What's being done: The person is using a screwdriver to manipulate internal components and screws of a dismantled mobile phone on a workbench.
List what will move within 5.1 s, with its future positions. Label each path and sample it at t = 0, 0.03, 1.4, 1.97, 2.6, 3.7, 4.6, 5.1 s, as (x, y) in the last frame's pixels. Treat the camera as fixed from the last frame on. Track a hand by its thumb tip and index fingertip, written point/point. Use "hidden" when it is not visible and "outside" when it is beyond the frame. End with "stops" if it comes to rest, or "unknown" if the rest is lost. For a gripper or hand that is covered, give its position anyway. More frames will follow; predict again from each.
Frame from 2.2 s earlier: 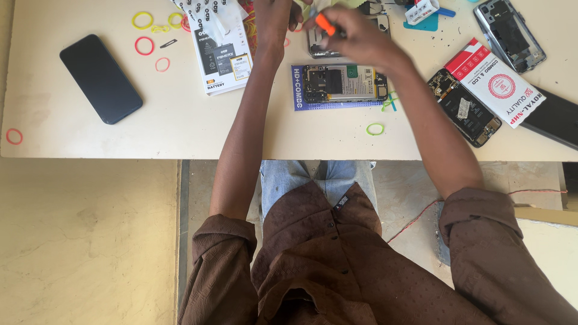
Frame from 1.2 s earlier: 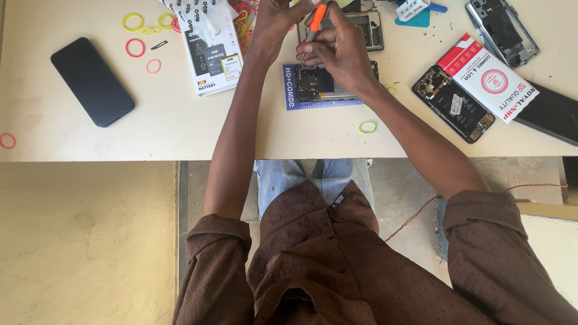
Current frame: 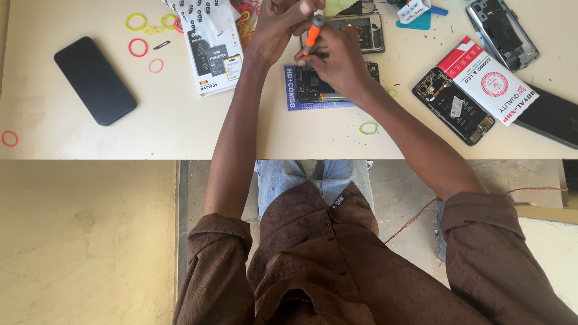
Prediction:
orange-handled screwdriver: (312, 35) (309, 35) (300, 37) (303, 41) (304, 42) (360, 14) (343, 19) (341, 20)
left hand: (308, 8)/(311, 8) (308, 10)/(311, 9) (317, 21)/(322, 20) (318, 26)/(327, 24) (322, 28)/(332, 24) (315, 14)/outside (324, 93)/(332, 58) (322, 104)/(335, 59)
right hand: (303, 55)/(300, 34) (301, 54)/(301, 35) (296, 47)/(299, 18) (295, 53)/(311, 22) (298, 55)/(303, 11) (348, 32)/(348, 23) (344, 44)/(354, 30) (342, 42)/(354, 32)

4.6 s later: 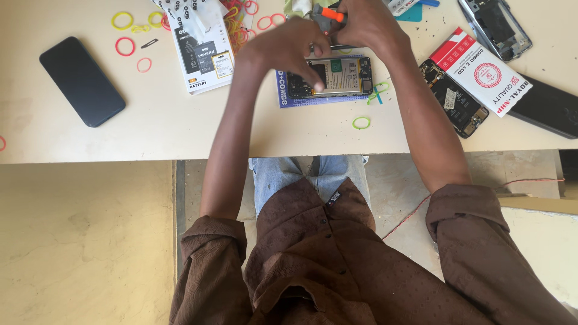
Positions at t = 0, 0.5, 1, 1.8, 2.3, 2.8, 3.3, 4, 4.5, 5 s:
orange-handled screwdriver: (333, 14) (331, 16) (346, 5) (334, 12) (305, 52) (300, 73) (304, 77) (305, 39) (303, 39) (298, 64)
left hand: (316, 89)/(322, 54) (314, 101)/(326, 56) (311, 96)/(323, 52) outside/(293, 7) (299, 3)/(294, 21) (297, 6)/(291, 26) (298, 6)/(292, 25) (307, 24)/(304, 23) (307, 25)/(305, 24) unknown
right hand: (336, 40)/(344, 26) (333, 38)/(344, 28) (341, 24)/(350, 9) (333, 35)/(342, 20) (302, 66)/(303, 56) (300, 87)/(295, 78) (308, 84)/(291, 79) (298, 61)/(295, 50) (295, 61)/(295, 50) (292, 80)/(296, 68)

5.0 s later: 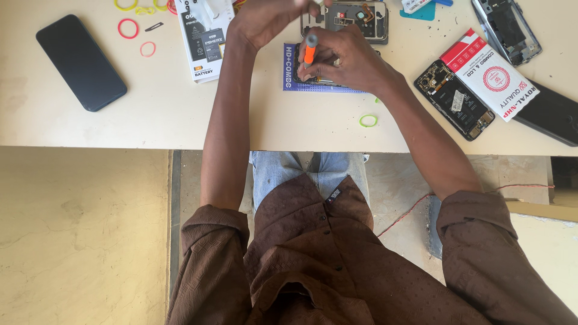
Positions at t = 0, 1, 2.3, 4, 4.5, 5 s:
orange-handled screwdriver: (310, 54) (310, 46) (307, 45) (353, 13) (354, 5) (334, 26)
right hand: (302, 71)/(307, 59) (301, 70)/(300, 35) (298, 68)/(302, 22) (345, 25)/(347, 9) (347, 25)/(352, 15) (323, 42)/(325, 35)

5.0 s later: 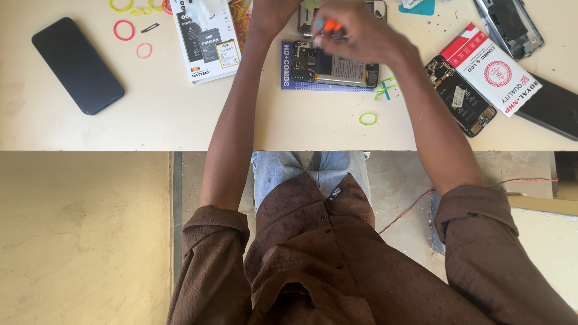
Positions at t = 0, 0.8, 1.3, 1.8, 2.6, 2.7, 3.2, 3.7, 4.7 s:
orange-handled screwdriver: (331, 25) (304, 51) (313, 47) (314, 33) (312, 14) (311, 14) (296, 35) (292, 37) (301, 33)
right hand: (320, 42)/(323, 35) (295, 68)/(296, 52) (302, 67)/(294, 60) (307, 49)/(295, 32) (304, 38)/(305, 16) (303, 37)/(305, 18) (288, 53)/(298, 33) (275, 62)/(294, 42) (290, 55)/(294, 30)

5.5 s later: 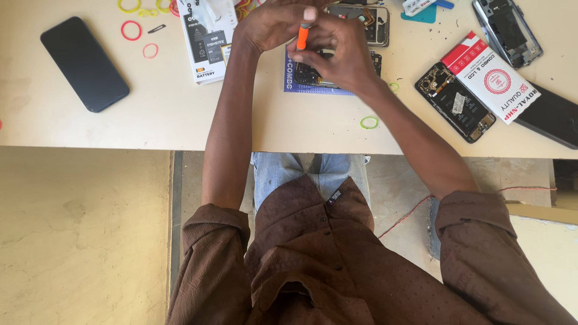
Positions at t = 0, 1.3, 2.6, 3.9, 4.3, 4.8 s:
orange-handled screwdriver: (303, 39) (301, 41) (358, 13) (327, 70) (329, 70) (331, 68)
left hand: (309, 16)/(321, 5) (309, 18)/(318, 4) (316, 3)/(307, 0) (316, 1)/(303, 7) stops
right hand: (291, 59)/(298, 29) (293, 57)/(301, 15) (345, 30)/(349, 17) (320, 89)/(316, 77) stops

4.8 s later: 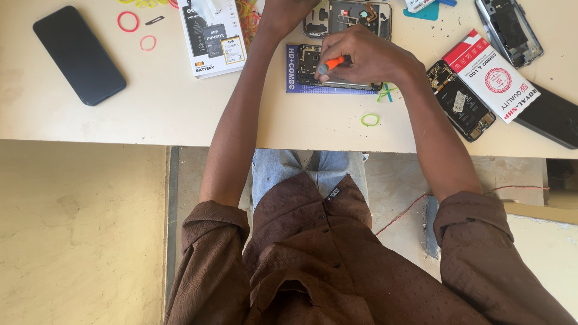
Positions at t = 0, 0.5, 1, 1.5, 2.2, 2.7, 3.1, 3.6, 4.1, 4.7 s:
orange-handled screwdriver: (334, 63) (324, 30) (328, 27) (328, 28) (329, 48) (329, 46) (330, 46) (330, 45) (330, 47) (330, 57)
left hand: outside/(307, 0) outside/(326, 0) (334, 5)/(345, 7) (335, 10)/(346, 6) (330, 20)/(341, 22) (327, 22)/(335, 23) (332, 23)/(337, 21) (332, 23)/(339, 21) (330, 24)/(335, 21) (329, 35)/(338, 33)
right hand: (325, 81)/(316, 71) (327, 45)/(320, 33) (326, 41)/(319, 29) (326, 44)/(318, 28) (317, 67)/(322, 49) (321, 74)/(323, 53) (317, 73)/(328, 3) (316, 65)/(324, 14) (322, 74)/(319, 27) (320, 83)/(316, 52)

